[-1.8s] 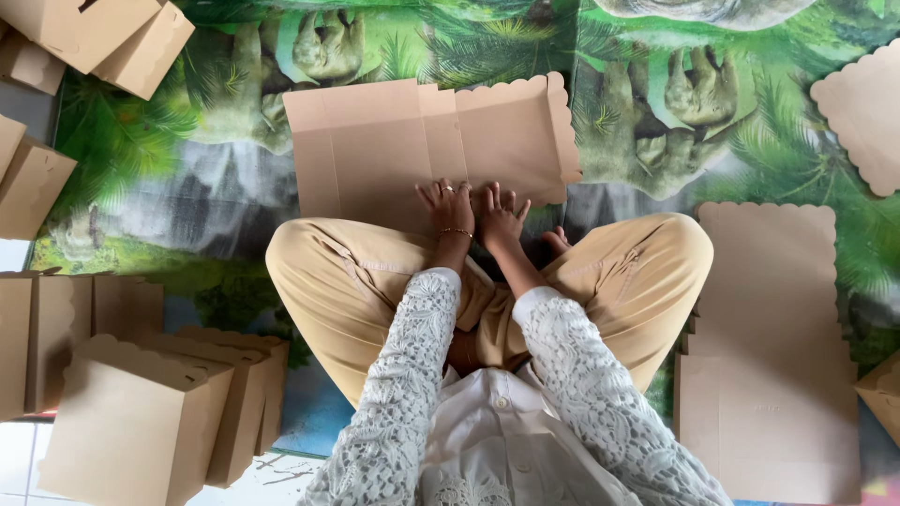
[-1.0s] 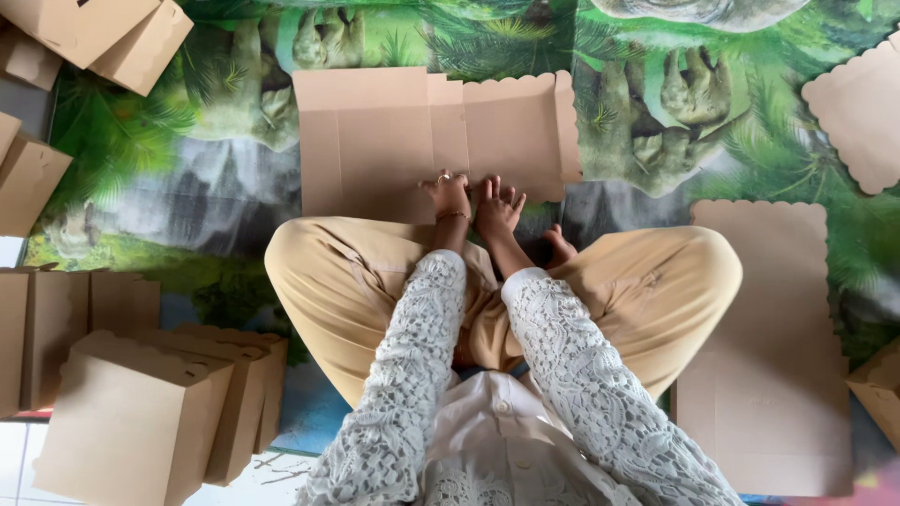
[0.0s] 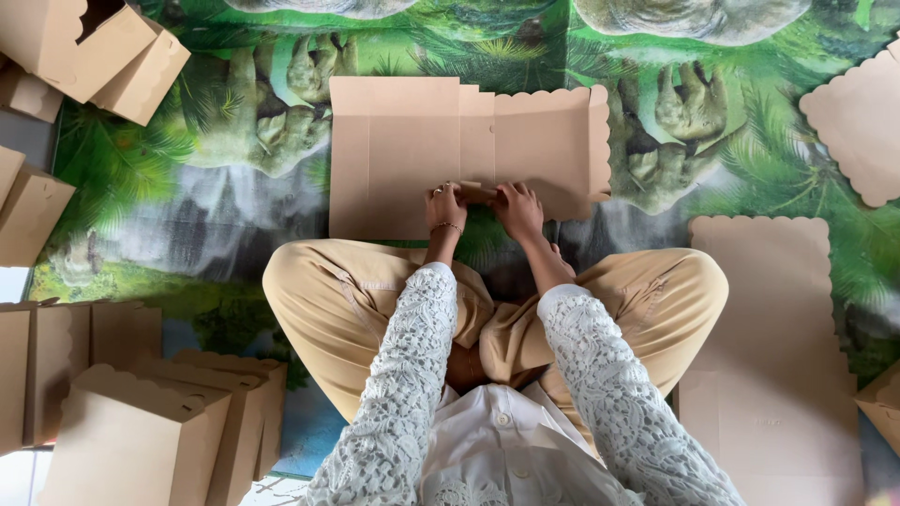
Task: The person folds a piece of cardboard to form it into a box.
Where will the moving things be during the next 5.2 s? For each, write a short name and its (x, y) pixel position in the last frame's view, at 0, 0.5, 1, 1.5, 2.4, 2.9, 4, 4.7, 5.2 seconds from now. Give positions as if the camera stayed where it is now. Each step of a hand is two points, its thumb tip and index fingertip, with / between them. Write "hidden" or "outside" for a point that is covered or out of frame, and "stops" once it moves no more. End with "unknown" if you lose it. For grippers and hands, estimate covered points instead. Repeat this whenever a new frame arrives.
brown cardboard box blank with scalloped lid: (467, 155) (469, 151) (471, 148) (467, 150) (522, 149) (520, 152) (524, 146) (522, 149) (533, 144)
left hand: (465, 203)/(458, 191) (475, 198)/(463, 186) (463, 197)/(459, 184) (449, 198)/(440, 185) (467, 205)/(474, 201) (475, 191)/(457, 166) (441, 196)/(430, 181) (395, 194)/(370, 176) (396, 200)/(389, 182)
right hand: (490, 203)/(498, 190) (485, 193)/(501, 186) (498, 197)/(503, 185) (498, 195)/(501, 174) (512, 206)/(502, 187) (506, 196)/(508, 190) (492, 196)/(502, 177) (503, 205)/(516, 184) (483, 197)/(483, 194)

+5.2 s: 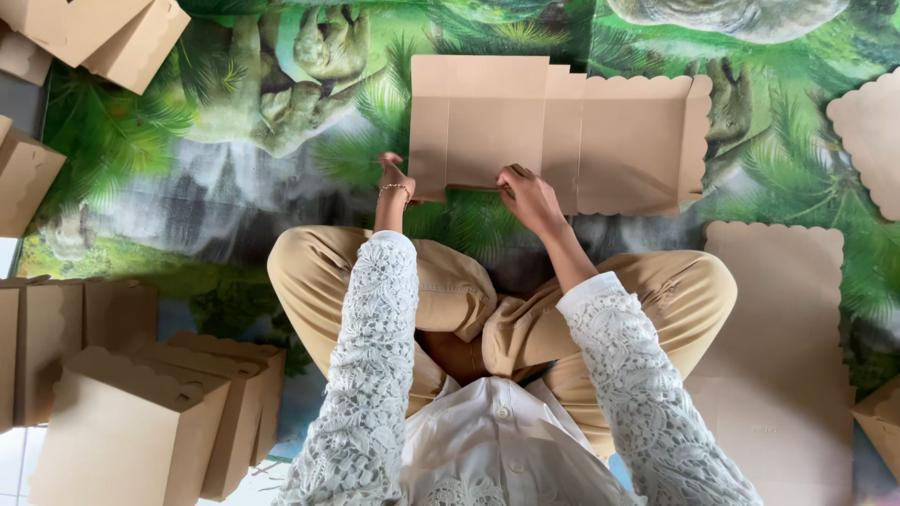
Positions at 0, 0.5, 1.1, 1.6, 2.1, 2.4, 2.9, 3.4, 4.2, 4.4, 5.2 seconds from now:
brown cardboard box blank with scalloped lid: (558, 135) (552, 146) (554, 142) (554, 141) (553, 142) (551, 147) (554, 145) (547, 142) (537, 158) (472, 111) (471, 119)
left hand: (408, 186)/(402, 167) (418, 187)/(425, 188) (432, 216)/(431, 195) (429, 180)/(405, 174) (418, 191)/(417, 192) (412, 196)/(411, 189) (408, 191)/(413, 186) (407, 186)/(405, 182) (432, 150)/(430, 151) (402, 166)/(394, 175) (436, 209)/(399, 209)
right hand: (502, 189)/(503, 186) (471, 220)/(470, 200) (459, 210)/(448, 196) (456, 181)/(462, 182) (440, 196)/(453, 188) (444, 201)/(452, 192) (427, 199)/(453, 183) (441, 198)/(450, 182) (474, 268)/(461, 262) (502, 265)/(481, 237) (496, 208)/(495, 214)

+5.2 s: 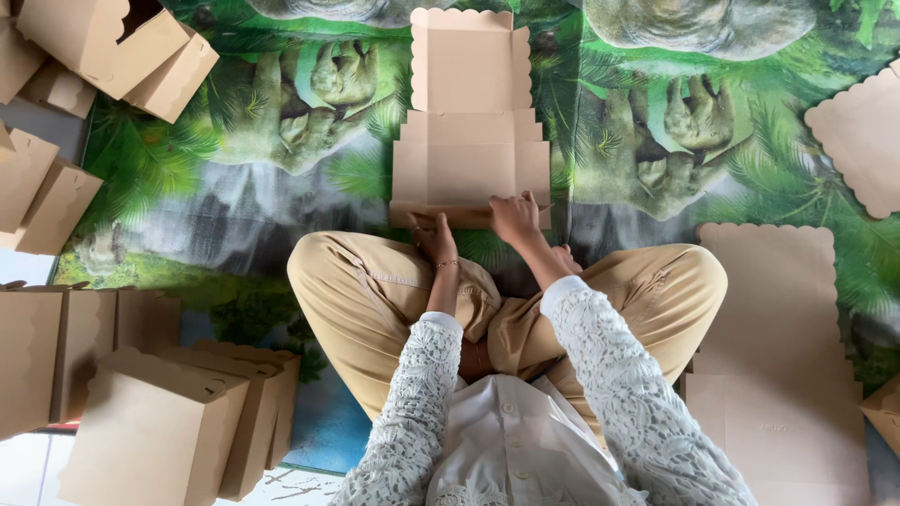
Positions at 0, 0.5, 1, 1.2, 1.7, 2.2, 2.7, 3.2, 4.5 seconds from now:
brown cardboard box blank with scalloped lid: (471, 126) (475, 125) (476, 124) (486, 123) (497, 126) (497, 129) (499, 124) (498, 113) (505, 120)
left hand: (440, 210)/(405, 213) (442, 210)/(396, 218) (431, 225)/(405, 216) (431, 214)/(416, 206) (443, 214)/(443, 215) (458, 214)/(453, 216) (459, 217)/(462, 220) (432, 195)/(412, 183) (475, 218)/(475, 218)
right hand: (497, 210)/(497, 216) (503, 225)/(502, 198) (517, 225)/(555, 206) (521, 225)/(525, 210) (473, 216)/(460, 192) (479, 211)/(470, 193) (512, 240)/(512, 205) (511, 205)/(507, 197) (504, 203)/(512, 217)

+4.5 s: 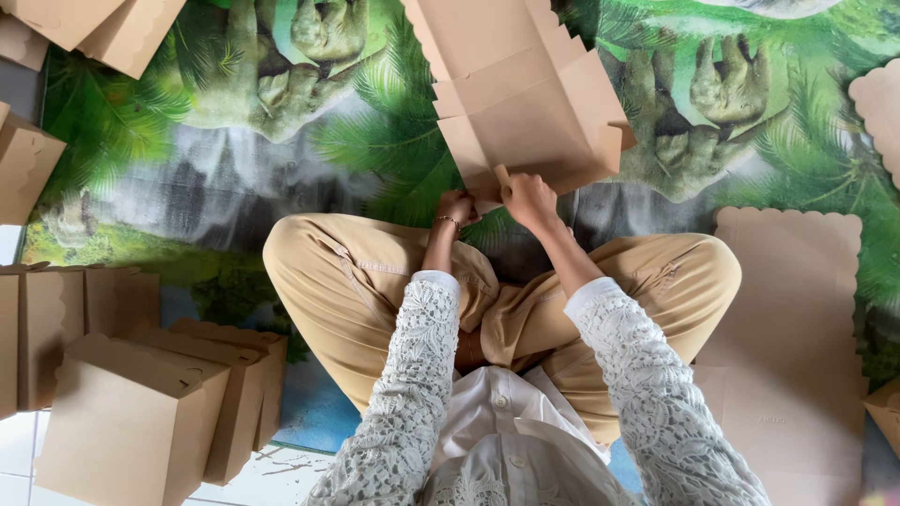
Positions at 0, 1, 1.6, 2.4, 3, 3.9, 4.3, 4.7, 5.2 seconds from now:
brown cardboard box blank with scalloped lid: (513, 91) (508, 92) (493, 83) (487, 110) (489, 111) (492, 112) (491, 109) (493, 112) (503, 106)
left hand: (476, 198)/(476, 197) (480, 189)/(478, 197) (495, 151)/(481, 114) (505, 192)/(499, 191) (498, 199)/(495, 197) (494, 201)/(487, 198) (502, 206)/(486, 200) (505, 209)/(491, 197) (502, 202)/(483, 187)
right hand: (508, 187)/(516, 203) (493, 185)/(504, 182) (518, 156)/(511, 159) (536, 174)/(532, 183) (521, 182)/(521, 187) (514, 187)/(516, 190) (516, 188)/(519, 194) (516, 192)/(518, 200) (512, 189)/(512, 194)

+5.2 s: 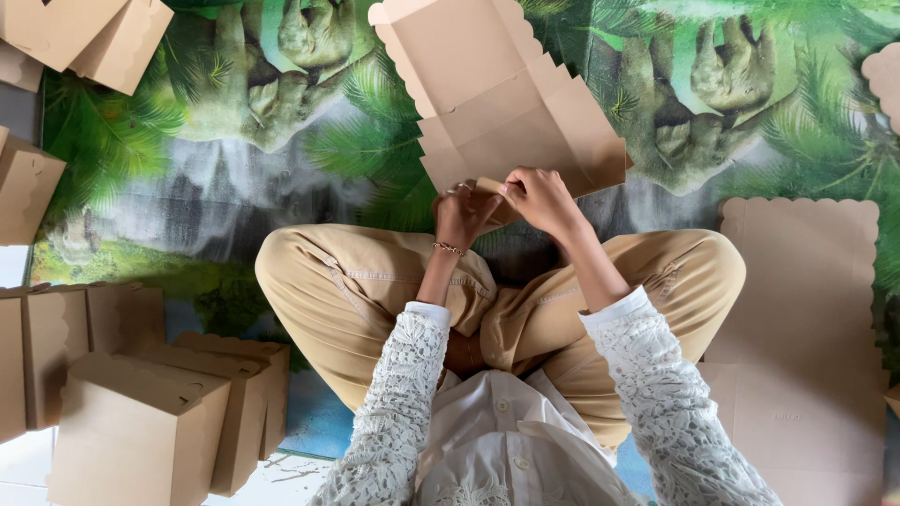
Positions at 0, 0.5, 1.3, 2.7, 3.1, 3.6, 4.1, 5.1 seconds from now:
brown cardboard box blank with scalloped lid: (495, 101) (506, 85) (503, 87) (502, 85) (500, 84) (498, 88) (497, 88) (489, 94)
left hand: (499, 199)/(479, 185) (453, 192)/(460, 194) (480, 190)/(478, 195) (481, 198)/(480, 200) (481, 190)/(475, 198) (476, 194)/(477, 199) (481, 196)/(477, 202) (474, 200)/(470, 210)
right hand: (507, 187)/(508, 192) (486, 182)/(493, 185) (494, 187)/(492, 184) (496, 192)/(492, 188) (494, 191)/(492, 187) (495, 197)/(490, 188) (495, 198)/(488, 185) (489, 210)/(477, 187)

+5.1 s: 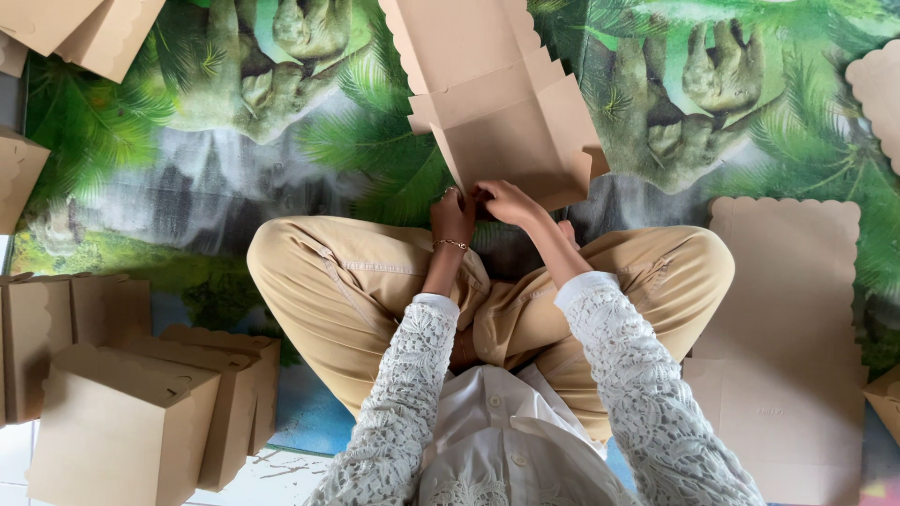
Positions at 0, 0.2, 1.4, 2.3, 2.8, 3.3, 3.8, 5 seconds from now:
brown cardboard box blank with scalloped lid: (485, 90) (486, 87) (484, 89) (476, 87) (479, 87) (474, 83) (471, 72) (485, 95)
left hand: (469, 196)/(464, 205) (478, 200)/(472, 215) (401, 175)/(405, 181) (479, 184)/(475, 187) (488, 185)/(477, 190) (481, 172)/(470, 177) (480, 162)/(477, 163) (474, 188)/(466, 191)
right hand: (484, 205)/(473, 182) (487, 201)/(477, 181) (537, 196)/(539, 195) (506, 190)/(508, 191) (495, 189)/(502, 192) (479, 175)/(489, 168) (505, 150)/(527, 109) (462, 207)/(494, 211)

